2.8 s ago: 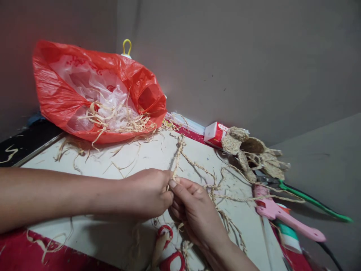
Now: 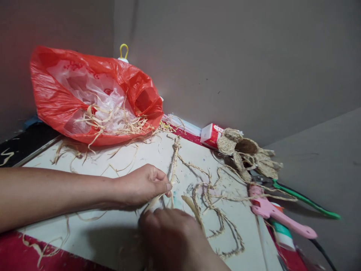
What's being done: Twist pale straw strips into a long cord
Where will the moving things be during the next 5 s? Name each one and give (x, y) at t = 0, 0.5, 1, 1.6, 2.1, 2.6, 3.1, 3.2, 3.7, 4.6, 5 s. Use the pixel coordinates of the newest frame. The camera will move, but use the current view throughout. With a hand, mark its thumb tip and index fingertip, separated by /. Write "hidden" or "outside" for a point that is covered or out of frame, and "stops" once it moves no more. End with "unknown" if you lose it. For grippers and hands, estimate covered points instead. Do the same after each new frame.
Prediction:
thin pale straw strip: (131, 162) (131, 162) (131, 162) (131, 162) (131, 162) (131, 162) (135, 167) (128, 172) (131, 186) (152, 166) (145, 169)
left hand: (175, 189)/(168, 198) (175, 183)/(167, 192) (172, 186)/(164, 193) (166, 175)/(158, 183) (138, 150)/(133, 156) (135, 158)/(128, 160) (142, 146)/(132, 156) (135, 146)/(126, 155) (118, 183)/(113, 189) (161, 164)/(156, 172) (159, 165)/(152, 174)
right hand: (151, 236)/(150, 246) (173, 173)/(170, 184) (168, 178)/(178, 199) (171, 177)/(184, 194) (171, 178)/(183, 196) stops

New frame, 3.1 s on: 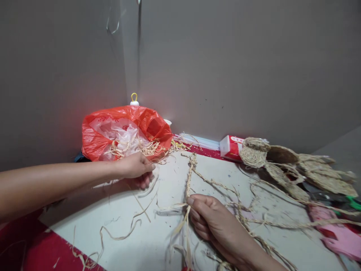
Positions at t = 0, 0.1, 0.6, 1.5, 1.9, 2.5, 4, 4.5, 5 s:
thin pale straw strip: (152, 186) (146, 191) (150, 204) (163, 183) (159, 186) (173, 206) (164, 218) hidden hidden
left hand: (157, 168)/(149, 177) (151, 168)/(144, 176) (140, 202)/(135, 206) (173, 182)/(169, 189) (171, 183)/(167, 192) (170, 204)/(170, 209) (182, 201)/(181, 212) (182, 201)/(180, 216) (177, 205)/(183, 213)
right hand: (184, 195)/(199, 216) (184, 195)/(199, 216) (185, 195)/(199, 215) (185, 194)/(199, 215) (183, 195)/(200, 215) (184, 195)/(199, 217) (183, 195)/(197, 220) (181, 198)/(186, 218) (181, 200)/(185, 220)

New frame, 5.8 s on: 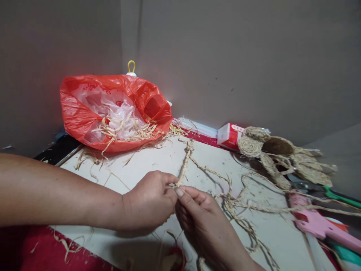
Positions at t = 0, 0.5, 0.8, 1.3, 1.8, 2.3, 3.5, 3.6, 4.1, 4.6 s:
left hand: (176, 195)/(182, 200) (177, 206)/(185, 177) (173, 186)/(181, 171) (174, 189)/(172, 196) (180, 191)/(170, 199) (171, 193)/(165, 201) (180, 187)/(173, 200) (179, 186)/(173, 198) (179, 191)/(172, 202) (170, 194)/(171, 207)
right hand: (175, 186)/(180, 209) (180, 185)/(185, 203) (179, 186)/(185, 205) (176, 186)/(179, 202) (174, 188)/(173, 203) (174, 194)/(183, 213) unknown

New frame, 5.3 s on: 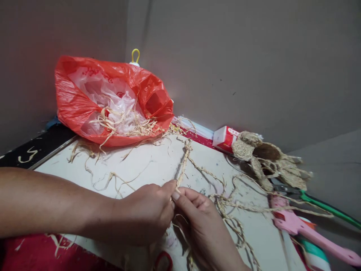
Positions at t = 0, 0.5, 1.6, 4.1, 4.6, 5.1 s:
braided pale straw cord: (183, 166) (182, 164) (182, 164) (183, 164) (183, 166) (192, 165)
left hand: (172, 209)/(178, 206) (176, 194)/(175, 198) (177, 192)/(166, 197) (179, 198)/(175, 210) (181, 201)/(171, 210) (160, 158)/(157, 163)
right hand: (172, 191)/(171, 207) (174, 188)/(177, 205) (175, 197)/(183, 216) unknown

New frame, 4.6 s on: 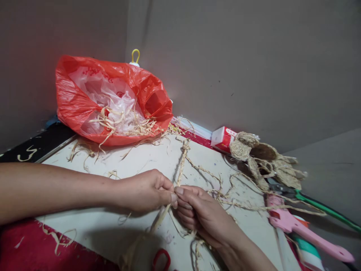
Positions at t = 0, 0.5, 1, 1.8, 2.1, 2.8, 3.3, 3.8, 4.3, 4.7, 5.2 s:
braided pale straw cord: (182, 165) (190, 164) (192, 166) (193, 162) (191, 162) (189, 162) (188, 163) (184, 163) (187, 163) (184, 164) (181, 164)
wide pale straw strip: (129, 252) (129, 252) outside (143, 180) (134, 192) (155, 199) (158, 210) (157, 208) hidden hidden hidden
left hand: (179, 199)/(169, 207) (159, 157)/(156, 162) (141, 249)/(126, 250) (177, 178)/(164, 165) (177, 165)/(162, 155) (179, 181)/(172, 185) (181, 192)/(170, 188) (175, 192)/(174, 192) (183, 189)/(176, 190) (180, 188)/(172, 192) (167, 191)/(167, 198)
right hand: (175, 186)/(187, 208) (186, 181)/(202, 202) (188, 181)/(204, 203) (190, 181)/(200, 201) (187, 181)/(197, 201) (186, 182)/(197, 204) (184, 182)/(194, 205) (177, 183)/(188, 206) (182, 182)/(190, 205) (176, 187)/(180, 207) (170, 186)/(182, 208)

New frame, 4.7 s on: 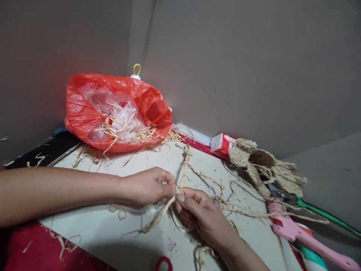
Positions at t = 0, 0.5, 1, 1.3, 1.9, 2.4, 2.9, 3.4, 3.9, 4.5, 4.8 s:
left hand: (180, 193)/(173, 197) (168, 197)/(168, 203) (167, 205)/(171, 204) (167, 211)/(172, 208) (171, 198)/(173, 202) (167, 198)/(165, 209) (173, 212)/(164, 211) (176, 206)/(170, 211) (173, 206)/(168, 209) (180, 207)/(169, 213) (171, 203)/(166, 214)
right hand: (176, 193)/(181, 212) (171, 192)/(183, 214) (172, 194)/(183, 218) (171, 196)/(179, 217) (171, 197)/(175, 213) (168, 203)/(178, 217) (169, 205)/(179, 219) (170, 204)/(177, 220) (169, 204)/(176, 219) (170, 206)/(168, 218) (174, 206)/(180, 226)

